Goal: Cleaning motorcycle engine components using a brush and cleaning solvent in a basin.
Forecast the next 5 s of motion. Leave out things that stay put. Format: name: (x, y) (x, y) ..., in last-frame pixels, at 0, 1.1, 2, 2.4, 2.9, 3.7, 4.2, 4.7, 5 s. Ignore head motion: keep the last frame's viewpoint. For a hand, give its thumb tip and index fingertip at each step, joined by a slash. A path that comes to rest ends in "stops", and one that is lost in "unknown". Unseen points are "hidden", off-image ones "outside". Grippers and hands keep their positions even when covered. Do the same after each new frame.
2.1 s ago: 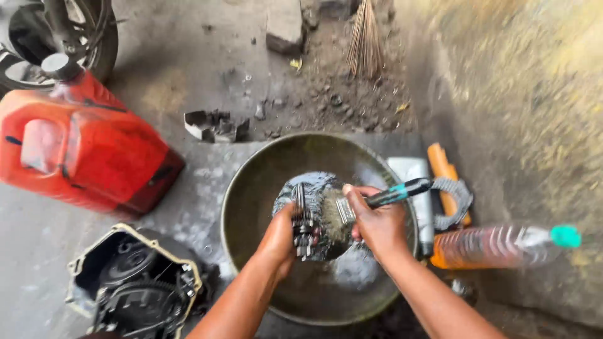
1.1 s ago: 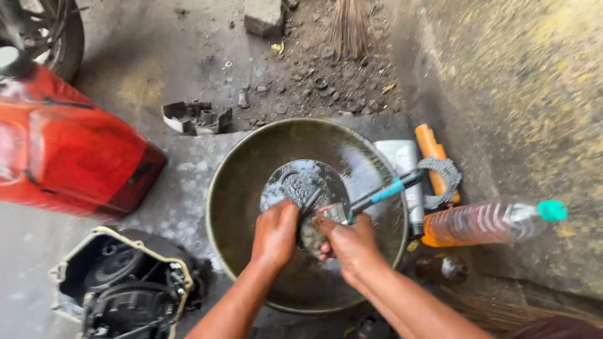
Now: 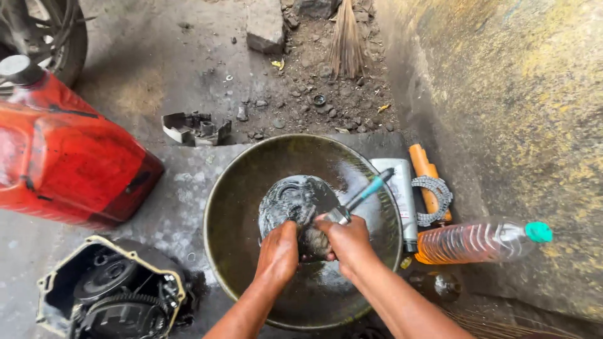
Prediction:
metal transmission gear shaft: (301, 235) (296, 234) (306, 245) (307, 244) (291, 250) (298, 243) (282, 246) (298, 259) (286, 249)
paintbrush with teal and black handle: (351, 206) (344, 214) (352, 219) (351, 217) (342, 228) (346, 218) (339, 228) (348, 213) (329, 226)
left hand: (286, 222)/(293, 236) (285, 223)/(296, 243) (292, 228)/(293, 240) (292, 224)/(293, 236) (288, 226)/(299, 237) (289, 232)/(288, 235) (279, 216)/(293, 234) (293, 221)/(309, 236) (283, 218)/(298, 234)
right hand: (318, 227)/(317, 226) (310, 236)/(318, 233) (320, 236)/(317, 225) (313, 239)/(319, 234) (327, 238)/(333, 234) (313, 237)/(311, 235) (316, 238)/(326, 243) (309, 230)/(311, 223) (304, 246)/(308, 230)

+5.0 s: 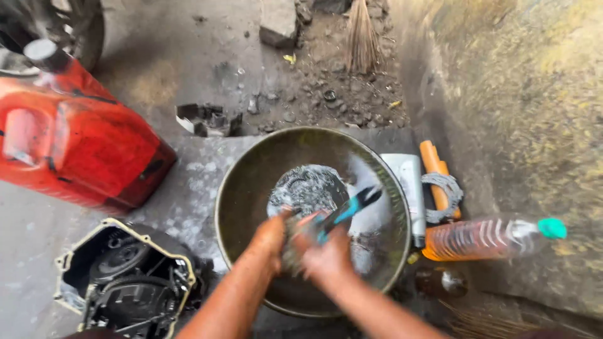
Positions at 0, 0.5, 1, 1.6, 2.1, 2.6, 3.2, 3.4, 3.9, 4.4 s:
metal transmission gear shaft: (287, 243) (291, 242) (289, 248) (288, 224) (294, 213) (295, 219) (297, 204) (299, 206) (294, 223) (289, 218)
paintbrush with teal and black handle: (332, 221) (337, 231) (332, 226) (321, 240) (329, 225) (338, 216) (340, 214) (337, 223) (332, 232) (317, 248)
left hand: (286, 213)/(300, 229) (290, 211)/(298, 230) (288, 216)/(304, 220) (279, 192)/(300, 198) (287, 186)/(310, 195) (277, 182)/(292, 194) (277, 175)/(297, 190) (276, 176)/(295, 191) (278, 172)/(296, 189) (270, 183)/(287, 194)
right hand: (306, 240)/(311, 224) (331, 229)/(336, 220) (300, 233)/(309, 220) (303, 239)/(301, 223) (303, 229)/(305, 218) (307, 226)/(310, 214) (314, 227)/(324, 222) (309, 221)/(311, 209) (310, 233)/(308, 220) (297, 245)/(292, 229)

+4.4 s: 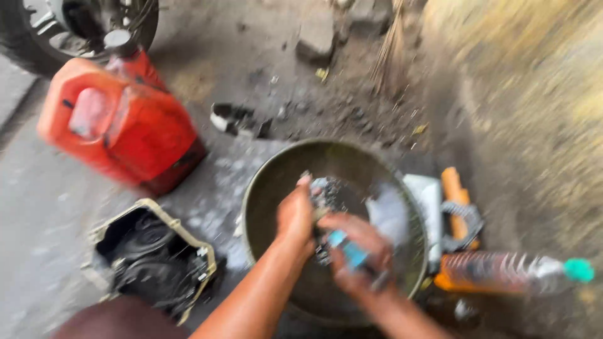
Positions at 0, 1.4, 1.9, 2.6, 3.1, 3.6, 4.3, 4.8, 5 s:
metal transmission gear shaft: (316, 218) (303, 234) (301, 221) (314, 227) (319, 227) (334, 226) (314, 244) (319, 244) (321, 247)
paintbrush with teal and black handle: (347, 249) (336, 256) (346, 237) (355, 245) (359, 242) (389, 217) (360, 240) (368, 228) (373, 224)
left hand: (302, 183)/(316, 196) (295, 183)/(313, 197) (286, 184)/(306, 195) (307, 194)/(319, 204) (308, 188)/(328, 194) (328, 193)/(343, 205) (318, 214)/(324, 226) (324, 214)/(338, 225) (320, 222)/(334, 229)
right hand: (326, 243)/(324, 228) (327, 247)/(319, 233) (343, 250)/(340, 231) (328, 246)/(325, 232) (338, 241)/(335, 226) (351, 228)/(356, 219) (351, 245)/(355, 231) (337, 233)/(345, 224) (335, 233)/(342, 226)

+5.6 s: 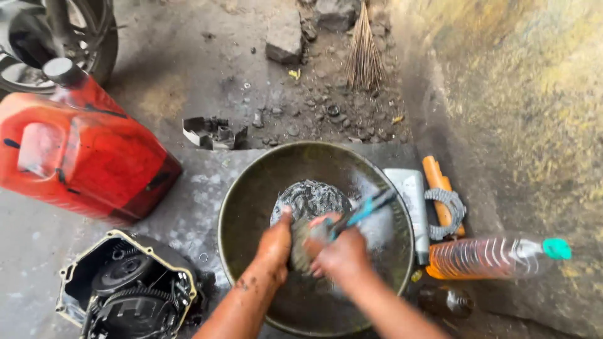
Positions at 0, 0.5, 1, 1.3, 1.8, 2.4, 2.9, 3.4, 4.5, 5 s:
metal transmission gear shaft: (294, 243) (282, 252) (296, 235) (282, 247) (294, 238) (284, 240) (293, 238) (305, 225) (301, 233) (308, 241)
paintbrush with teal and black handle: (341, 224) (327, 233) (351, 220) (335, 225) (338, 211) (336, 220) (341, 221) (343, 212) (352, 216) (346, 213)
left hand: (285, 209)/(298, 225) (287, 219)/(311, 230) (291, 209)/(302, 223) (290, 215)/(313, 223) (287, 210)/(301, 221) (283, 214)/(304, 218) (290, 211)/(301, 221) (288, 205)/(293, 213) (292, 224)/(300, 238) (291, 216)/(294, 231)
right hand: (311, 234)/(317, 223) (309, 227)/(324, 215) (313, 239)/(319, 226) (310, 238)/(320, 229) (328, 214)/(334, 203) (311, 228)/(319, 224) (310, 231)/(311, 218) (311, 226)/(314, 222) (321, 231)/(323, 228) (318, 233)/(317, 226)

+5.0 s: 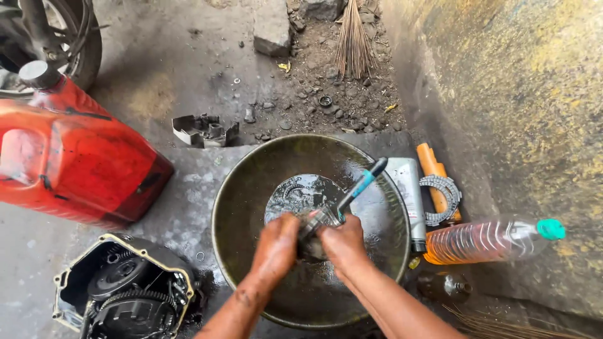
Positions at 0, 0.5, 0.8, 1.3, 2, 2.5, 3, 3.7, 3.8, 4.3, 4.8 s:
metal transmission gear shaft: (304, 235) (285, 245) (296, 231) (294, 234) (288, 235) (289, 239) (286, 238) (286, 242) stops
paintbrush with teal and black handle: (342, 205) (330, 227) (343, 208) (337, 212) (348, 205) (336, 209) (337, 219) (312, 235) (320, 236) (320, 248) (313, 249)
left hand: (286, 211)/(291, 226) (281, 214)/(294, 224) (278, 216)/(281, 218) (283, 217)/(285, 231) (279, 215)/(287, 230) (285, 213)/(291, 227) (286, 215)/(290, 234) (280, 213)/(298, 220) (280, 212)/(297, 220) (274, 213)/(292, 214) (271, 219)/(292, 218)
right hand: (314, 228)/(313, 220) (324, 227)/(333, 222) (309, 222)/(310, 221) (301, 230)/(304, 225) (315, 222)/(315, 228) (307, 222)/(307, 228) (320, 230)/(327, 226) (297, 241)/(288, 223) (306, 242)/(293, 224) (295, 250)/(291, 229) (299, 252)/(289, 235)

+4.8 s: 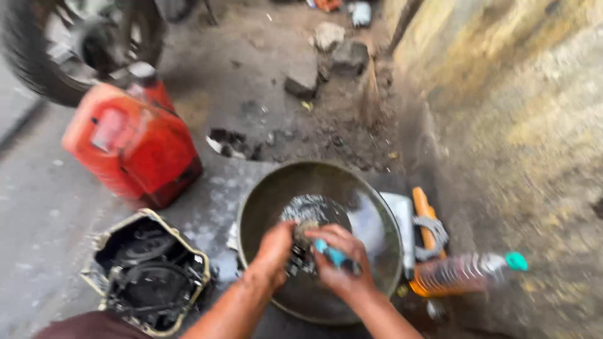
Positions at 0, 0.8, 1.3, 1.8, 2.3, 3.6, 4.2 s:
metal transmission gear shaft: (298, 250) (290, 248) (284, 255) (288, 258) (291, 242) (293, 240) (297, 246)
paintbrush with teal and black handle: (326, 249) (323, 232) (319, 245) (317, 251) (320, 240) (327, 261) (322, 251)
left hand: (287, 225)/(304, 228) (285, 226)/(291, 231) (281, 232)/(292, 237) (282, 227)/(292, 234) (287, 221)/(299, 226) (293, 224)/(299, 227) (295, 216)/(306, 225)
right hand: (313, 251)/(308, 234) (311, 238)/(310, 224) (303, 246)/(302, 233) (306, 251)/(303, 236) (311, 243)/(308, 229) (330, 258)/(329, 250) (311, 247)/(308, 233)

